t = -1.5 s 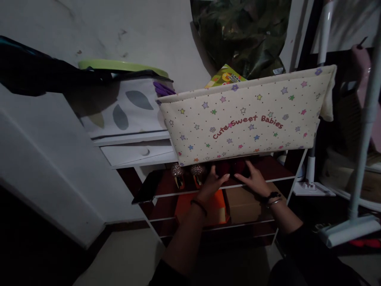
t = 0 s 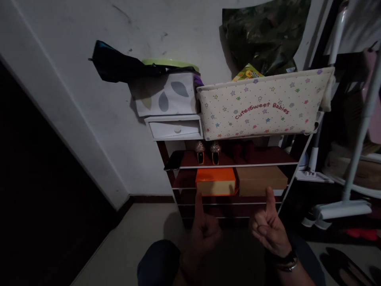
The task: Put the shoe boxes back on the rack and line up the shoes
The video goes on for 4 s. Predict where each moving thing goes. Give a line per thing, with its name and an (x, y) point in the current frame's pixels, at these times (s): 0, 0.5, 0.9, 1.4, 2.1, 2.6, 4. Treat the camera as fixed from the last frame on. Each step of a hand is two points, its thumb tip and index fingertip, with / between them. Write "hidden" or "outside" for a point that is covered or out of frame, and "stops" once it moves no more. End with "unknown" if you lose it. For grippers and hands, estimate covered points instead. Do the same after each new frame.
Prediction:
glittery gold high-heeled shoe: (215, 151) (215, 151) (215, 151) (215, 151) (215, 151) (215, 151) (234, 149)
left hand: (221, 235)/(194, 192) (219, 233)/(205, 199) (221, 217)/(220, 219) (203, 194)/(204, 201) (189, 187)/(191, 195) (186, 189)/(189, 196) (205, 185)/(201, 186)
right hand: (262, 226)/(268, 189) (267, 227)/(270, 192) (247, 229)/(256, 241) (252, 176)/(246, 172) (245, 159)/(233, 151) (225, 160)/(212, 153) (245, 192)/(238, 178)

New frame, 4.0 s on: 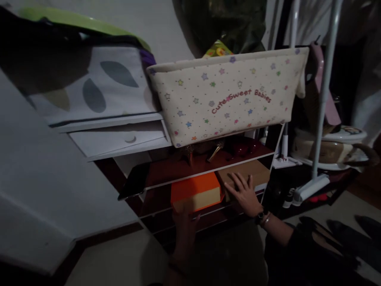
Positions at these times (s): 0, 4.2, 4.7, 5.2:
orange shoe box: (195, 192) (183, 196) stops
brown UGG shoe box: (245, 178) (255, 183) stops

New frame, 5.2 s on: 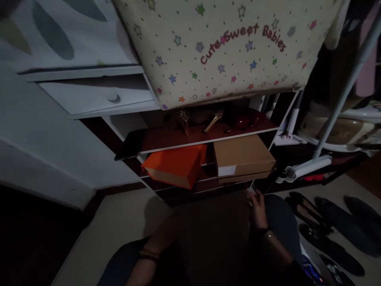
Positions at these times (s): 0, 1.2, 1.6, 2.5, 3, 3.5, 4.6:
left hand: (180, 228)/(185, 215) (225, 219)/(223, 215) (210, 213)/(201, 215) (143, 214)/(167, 234) (175, 200)/(185, 221) (216, 181)/(219, 179) (217, 188)/(223, 185)
right hand: (258, 189)/(262, 183) (233, 208)/(234, 210) (215, 207)/(227, 210) (276, 186)/(265, 212) (284, 186)/(263, 204) (289, 165)/(286, 157) (250, 193)/(255, 176)

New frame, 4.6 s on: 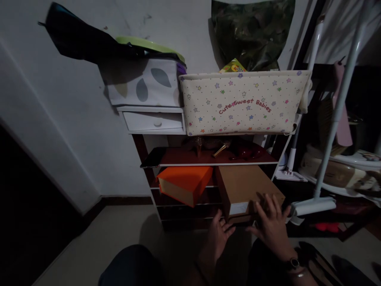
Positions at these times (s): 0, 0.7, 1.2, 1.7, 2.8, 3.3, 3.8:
brown UGG shoe box: (248, 191) (251, 198) (259, 211) (270, 226) (251, 190) (251, 184) (247, 177)
right hand: (249, 220)/(253, 202) (246, 233)/(238, 227) unknown

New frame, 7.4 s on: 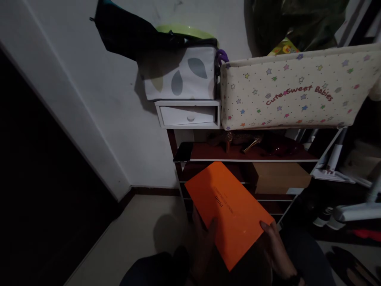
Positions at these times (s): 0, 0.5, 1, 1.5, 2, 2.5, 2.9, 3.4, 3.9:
orange shoe box: (228, 211) (229, 188) (227, 179) (228, 175) (227, 174) (228, 173) (228, 172) (232, 169) (232, 169)
brown UGG shoe box: (280, 178) (280, 178) (280, 178) (276, 177) (270, 175) (270, 174) (272, 173) (283, 165) (283, 165)
right hand: (262, 220)/(260, 211) (251, 202)/(253, 199) (263, 203)/(265, 195) (303, 172)/(296, 171) (294, 169)/(288, 169) (294, 169)/(287, 169) (295, 170)/(291, 170) (269, 145)/(271, 141) (248, 137)/(251, 135)

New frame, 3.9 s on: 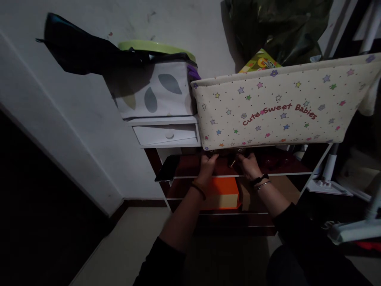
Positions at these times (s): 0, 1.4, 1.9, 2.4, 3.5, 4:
glittery gold high-heeled shoe: (209, 155) hidden (202, 157) hidden (201, 158) (201, 158)
glittery gold high-heeled shoe: (237, 156) (221, 157) stops
dark red glossy shoe: (269, 161) (269, 161) (269, 161) (269, 161) (264, 160) (239, 158)
dark red glossy shoe: (285, 160) (285, 160) (285, 160) (285, 160) (282, 155) (266, 157)
right hand: (236, 152)/(240, 148) (214, 167)/(220, 154) (214, 166)/(221, 152) (222, 168)/(231, 151) (273, 153)/(280, 146) (260, 155)/(270, 145)

